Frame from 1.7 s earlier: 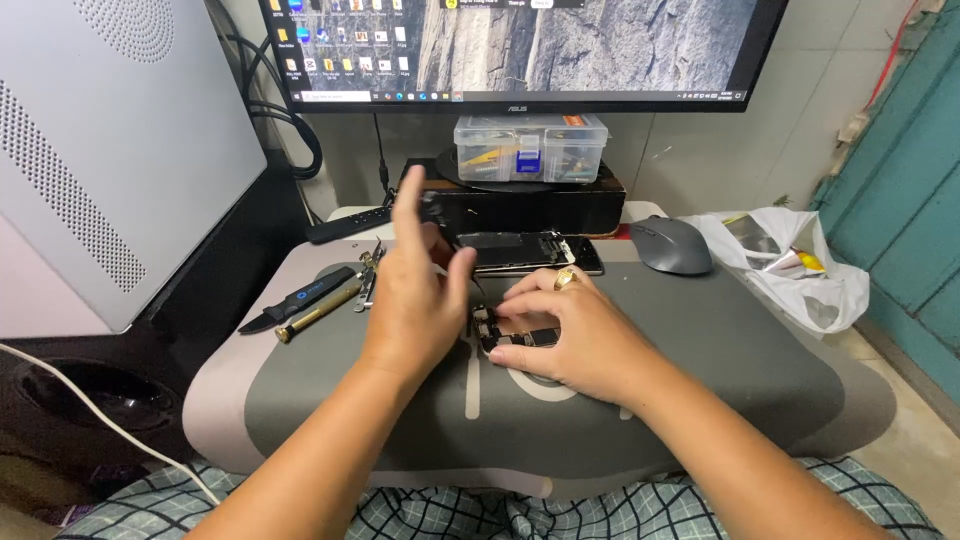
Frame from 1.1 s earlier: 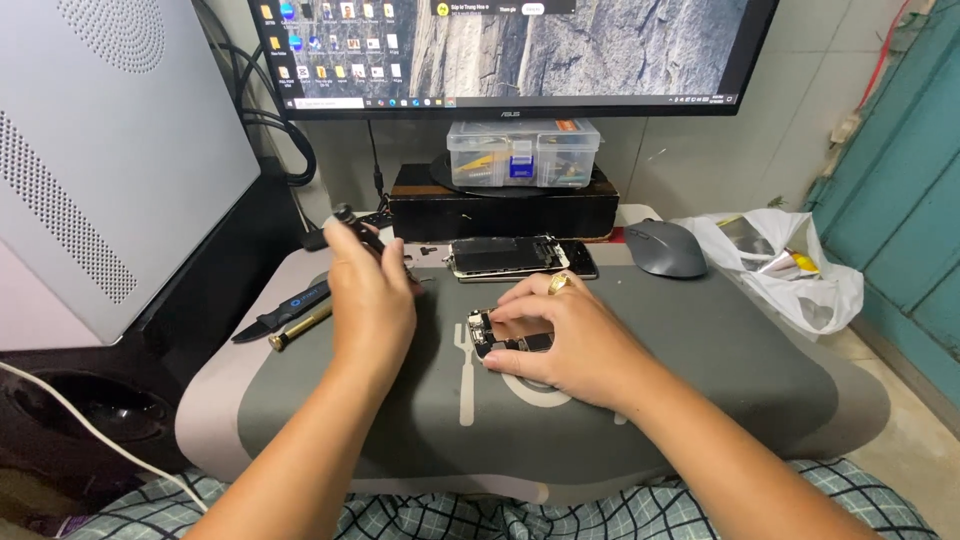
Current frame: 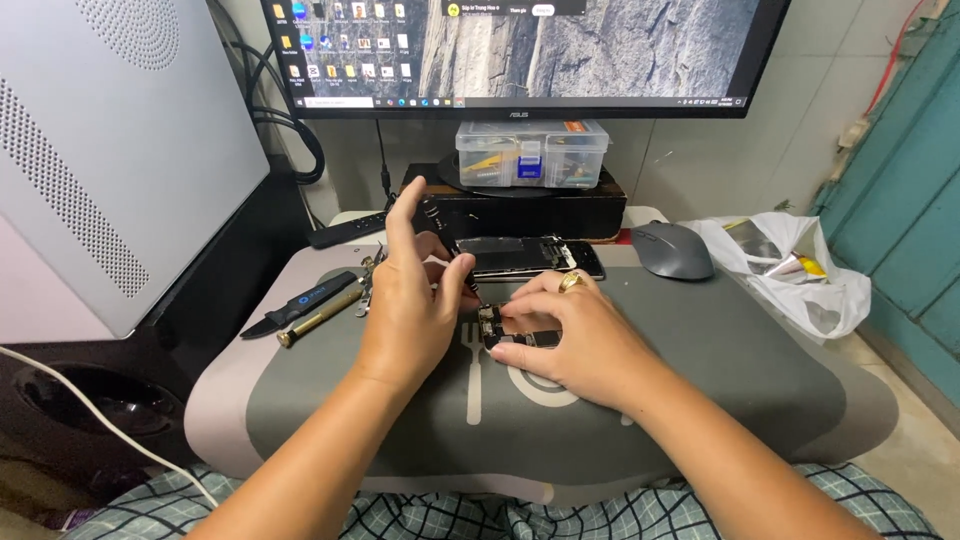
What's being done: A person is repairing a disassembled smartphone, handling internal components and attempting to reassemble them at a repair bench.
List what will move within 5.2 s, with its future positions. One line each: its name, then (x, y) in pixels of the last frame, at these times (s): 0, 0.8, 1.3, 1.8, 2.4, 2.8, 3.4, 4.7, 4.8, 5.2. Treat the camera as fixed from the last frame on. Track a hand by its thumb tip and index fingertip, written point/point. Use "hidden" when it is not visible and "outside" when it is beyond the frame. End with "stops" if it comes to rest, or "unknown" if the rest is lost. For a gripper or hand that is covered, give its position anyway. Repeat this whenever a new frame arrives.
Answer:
black precision screwdriver: (453, 255) (466, 265) (475, 271) (487, 274) (493, 276) (486, 272) (472, 261) (356, 247) stops
left hand: (460, 258)/(410, 183) (470, 264)/(433, 192) (481, 273)/(454, 196) (483, 282)/(476, 197) (497, 286)/(487, 202) (492, 278)/(479, 199) (478, 276)/(435, 184) (369, 236)/(349, 226) stops
right hand: (494, 358)/(508, 319) (493, 362)/(507, 321) (495, 361)/(508, 321) (493, 359)/(510, 323) (496, 359)/(511, 324) (496, 361)/(508, 324) (497, 358)/(508, 324) (507, 309)/(505, 313) (507, 323)/(504, 312) (509, 324)/(496, 316)

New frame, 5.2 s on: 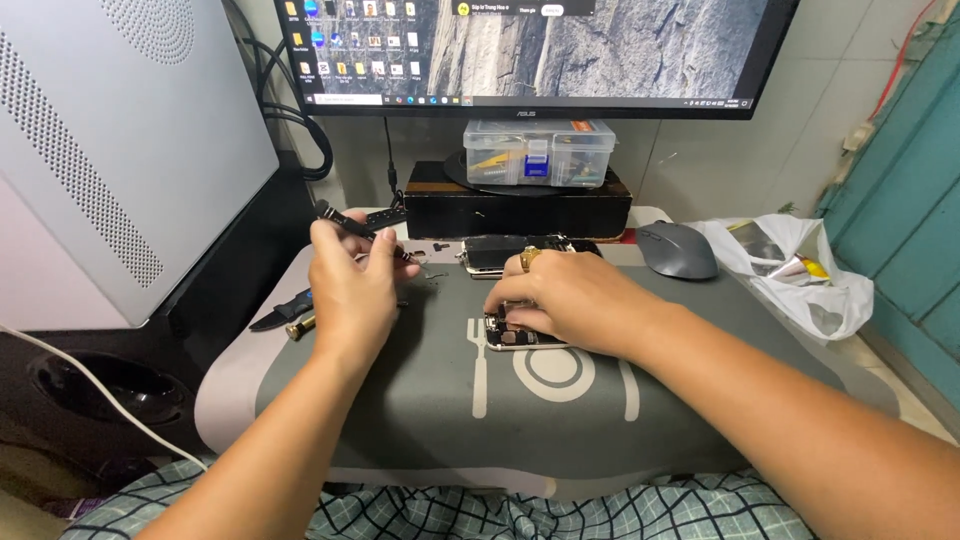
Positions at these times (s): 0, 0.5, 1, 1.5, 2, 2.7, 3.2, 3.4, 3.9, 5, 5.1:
black precision screwdriver: (370, 240) (372, 240) (375, 240) (382, 243) (384, 240) (395, 242) (391, 241) (391, 243) (438, 256) (466, 271) (467, 270)
left hand: (380, 231)/(356, 218) (379, 234)/(354, 221) (382, 233)/(356, 220) (389, 235)/(362, 220) (394, 238)/(372, 219) (409, 238)/(386, 217) (403, 242)/(384, 217) (400, 244)/(384, 221) (446, 263)/(393, 190) (477, 275)/(438, 199) (476, 275)/(441, 199)
right hand: (516, 320)/(502, 311) (520, 323)/(517, 322) (521, 320)/(516, 320) (522, 261)/(521, 262) (509, 170)/(493, 163) (567, 102)/(547, 86) (575, 148)/(555, 122) (540, 291)/(539, 249) (516, 348)/(516, 325) stops

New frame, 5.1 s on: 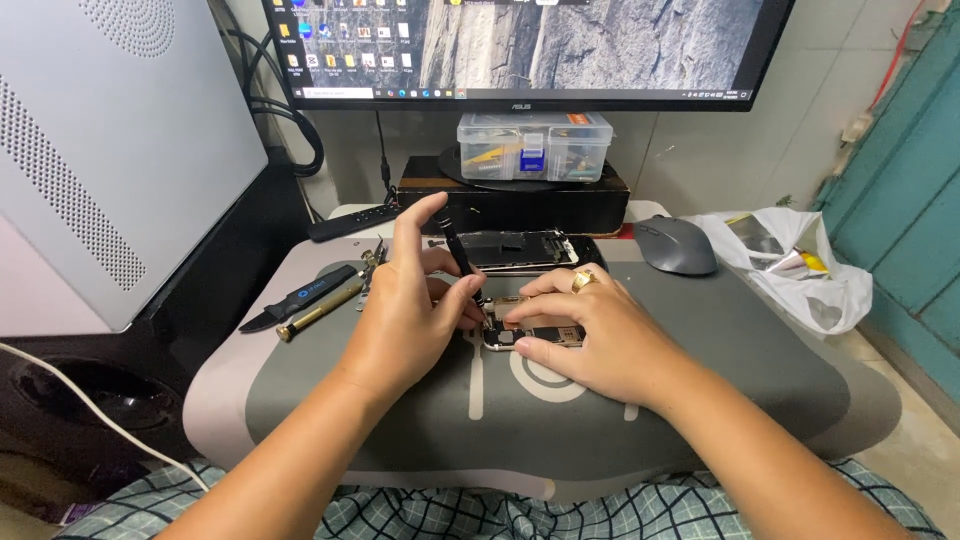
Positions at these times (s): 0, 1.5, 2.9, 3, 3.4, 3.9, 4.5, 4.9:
black precision screwdriver: (465, 268) (491, 271) (451, 233) (418, 239) (400, 228) (397, 234) (423, 252) (421, 256)
left hand: (475, 273)/(438, 195) (491, 286)/(489, 192) (458, 265)/(430, 177) (426, 253)/(401, 201) (415, 234)/(395, 222) (418, 239)/(391, 215) (430, 253)/(364, 192) (430, 263)/(361, 192)
right hand: (520, 347)/(515, 327) (520, 347)/(520, 327) (522, 347)/(519, 327) (520, 347)/(519, 328) (521, 346)/(518, 329) (520, 345)/(518, 327) (520, 349)/(516, 308) (522, 357)/(518, 294)

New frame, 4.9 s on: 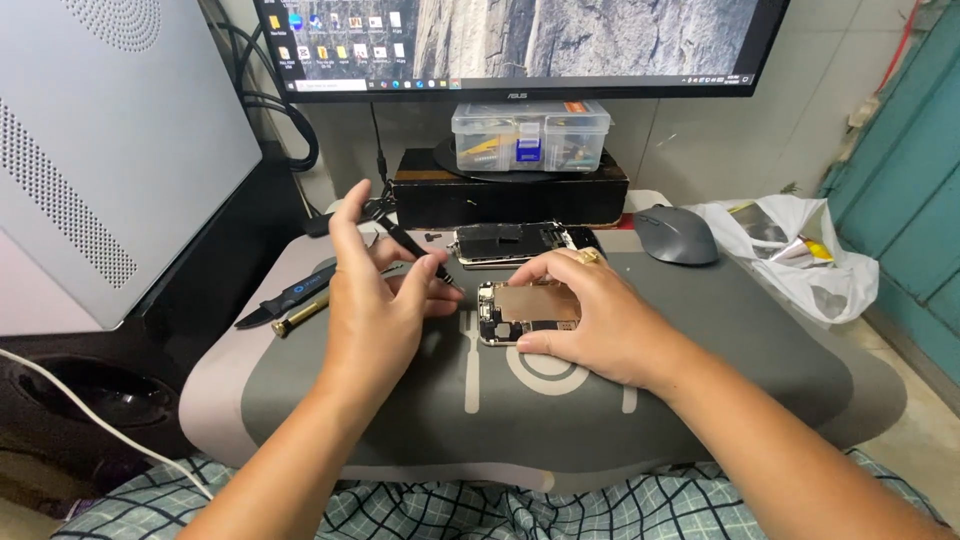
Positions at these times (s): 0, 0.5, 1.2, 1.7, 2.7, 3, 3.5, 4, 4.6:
black precision screwdriver: (415, 251) (446, 252) (474, 255) (486, 253) (479, 251) (480, 251) (480, 252) (410, 217) (370, 210)
left hand: (424, 258)/(355, 186) (456, 261)/(414, 180) (472, 270)/(467, 172) (482, 265)/(493, 171) (484, 268)/(478, 172) (479, 270)/(480, 169) (486, 270)/(480, 169) (419, 237)/(403, 199) (388, 218)/(367, 195)

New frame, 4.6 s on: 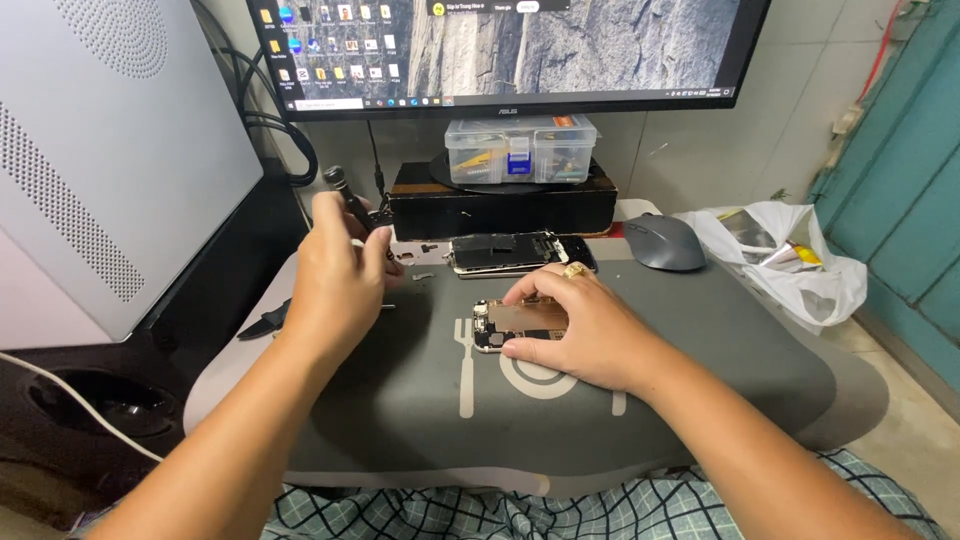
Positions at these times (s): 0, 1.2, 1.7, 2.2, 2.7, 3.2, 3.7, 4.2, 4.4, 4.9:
black precision screwdriver: (365, 222) (419, 284) (398, 280) (456, 277) (502, 285) (524, 288) (544, 290) stops
left hand: (383, 229)/(362, 208) (426, 292)/(370, 227) (401, 282)/(338, 243) (464, 286)/(407, 212) (509, 294)/(474, 205) (518, 310)/(524, 210) (546, 311)/(566, 215) (528, 310)/(556, 208) (536, 311)/(551, 216) (539, 316)/(555, 218)
right hand: (508, 357)/(514, 310) (529, 356)/(522, 357) (553, 337)/(531, 351) (565, 335)/(557, 351) (570, 338)/(557, 348) (574, 343)/(562, 349) stops

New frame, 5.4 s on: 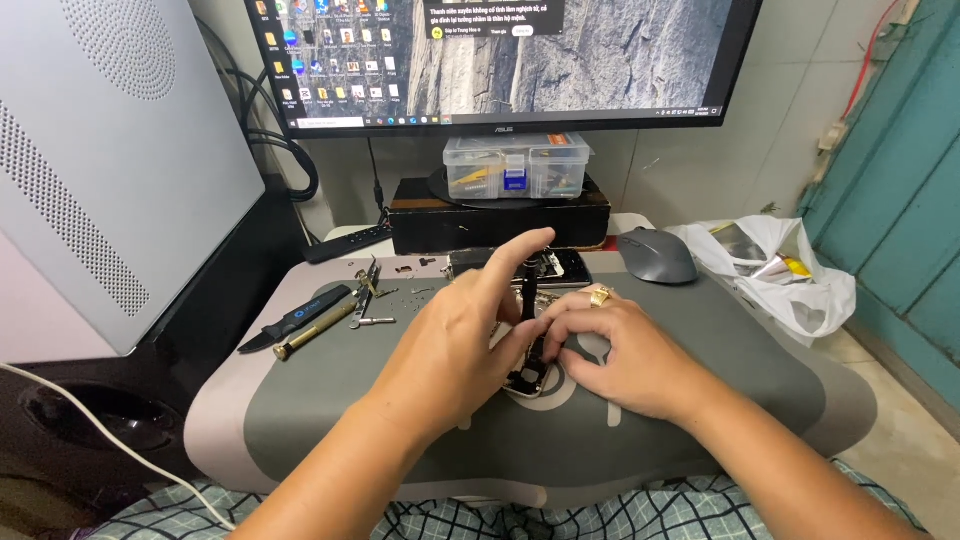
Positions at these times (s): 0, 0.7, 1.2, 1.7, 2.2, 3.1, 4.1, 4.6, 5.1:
black precision screwdriver: (530, 303) (524, 302) (493, 286) (355, 254) (359, 244) (464, 317) (467, 324) (477, 309) (523, 307)
left hand: (526, 334)/(545, 235) (511, 337)/(532, 226) (500, 303)/(461, 201) (380, 264)/(360, 245) (375, 252)/(363, 238) (478, 337)/(426, 249) (480, 341)/(426, 257) (489, 329)/(438, 245) (526, 328)/(504, 233)

